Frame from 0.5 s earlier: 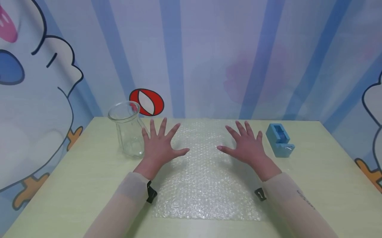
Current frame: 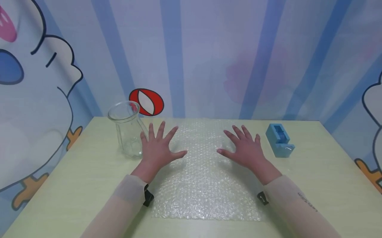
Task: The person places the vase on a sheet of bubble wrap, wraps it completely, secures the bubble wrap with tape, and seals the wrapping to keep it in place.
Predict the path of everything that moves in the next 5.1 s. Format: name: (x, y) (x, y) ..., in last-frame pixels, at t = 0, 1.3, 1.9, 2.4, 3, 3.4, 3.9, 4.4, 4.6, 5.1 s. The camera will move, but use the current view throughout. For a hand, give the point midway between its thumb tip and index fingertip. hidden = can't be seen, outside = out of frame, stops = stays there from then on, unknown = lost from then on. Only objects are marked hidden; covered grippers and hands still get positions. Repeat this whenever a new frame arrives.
left hand: (181, 138) (172, 143) (167, 144) (157, 147) (148, 147) (142, 146) (135, 144) (130, 142) (130, 140) (128, 138)
right hand: (220, 139) (207, 143) (196, 144) (187, 145) (177, 147) unknown

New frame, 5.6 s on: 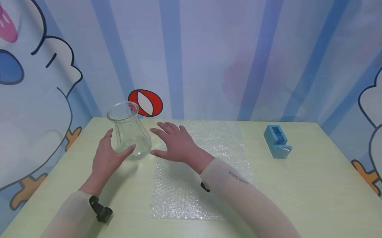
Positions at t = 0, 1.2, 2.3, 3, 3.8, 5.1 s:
clear glass vase: (130, 131) (130, 131) (129, 130) (128, 131) (129, 130) (139, 130)
left hand: (127, 136) (130, 134) (133, 133) (132, 134) (131, 132) (138, 133)

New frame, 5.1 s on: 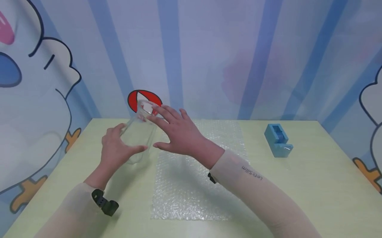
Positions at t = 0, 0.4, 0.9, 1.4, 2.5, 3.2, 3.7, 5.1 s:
clear glass vase: (138, 131) (146, 131) (154, 135) (160, 138) (175, 142) (190, 152) (196, 166) (201, 185)
left hand: (138, 134) (144, 135) (152, 137) (159, 139) (174, 141) (186, 150) (192, 163) (199, 182)
right hand: (154, 130) (157, 130) (162, 133) unknown

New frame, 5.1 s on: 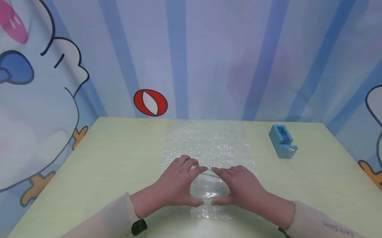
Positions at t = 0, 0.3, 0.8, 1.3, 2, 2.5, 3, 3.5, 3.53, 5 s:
left hand: (203, 180) (204, 180) (204, 180) (200, 179) (167, 203) (166, 204) (162, 200) (170, 201) (170, 201) (191, 181)

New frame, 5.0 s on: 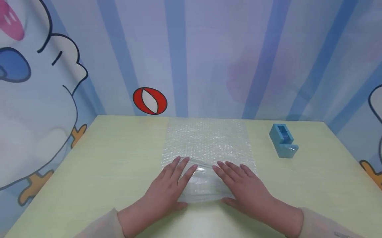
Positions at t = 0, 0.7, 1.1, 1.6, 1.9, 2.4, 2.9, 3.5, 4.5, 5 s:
clear glass vase: (204, 180) (205, 179) (205, 180) (205, 185) (205, 184) (204, 179) (203, 179) (202, 177) (203, 175) (204, 171)
left hand: (191, 181) (190, 176) (189, 175) (188, 177) (189, 174) (189, 166) (190, 169) (189, 167) (196, 178) (195, 172)
right hand: (216, 179) (225, 178) (223, 179) (221, 184) (221, 180) (224, 176) (217, 171) (209, 171) (209, 166) (209, 161)

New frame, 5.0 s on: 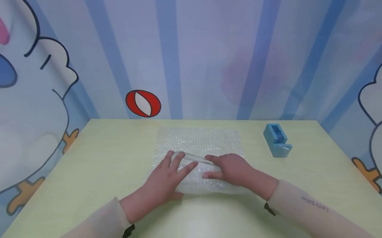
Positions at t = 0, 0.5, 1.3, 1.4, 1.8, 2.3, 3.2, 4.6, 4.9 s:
sheet of bubble wrap: (200, 163) (200, 166) (199, 166) (200, 166) (200, 167) (200, 166) (201, 167) (198, 173) (198, 172)
left hand: (190, 175) (189, 174) (187, 171) (188, 170) (188, 169) (194, 160) (191, 172) (187, 172) (187, 170)
right hand: (204, 163) (203, 164) (205, 166) (207, 173) (209, 176) (209, 175) (209, 172) (205, 173) (204, 161)

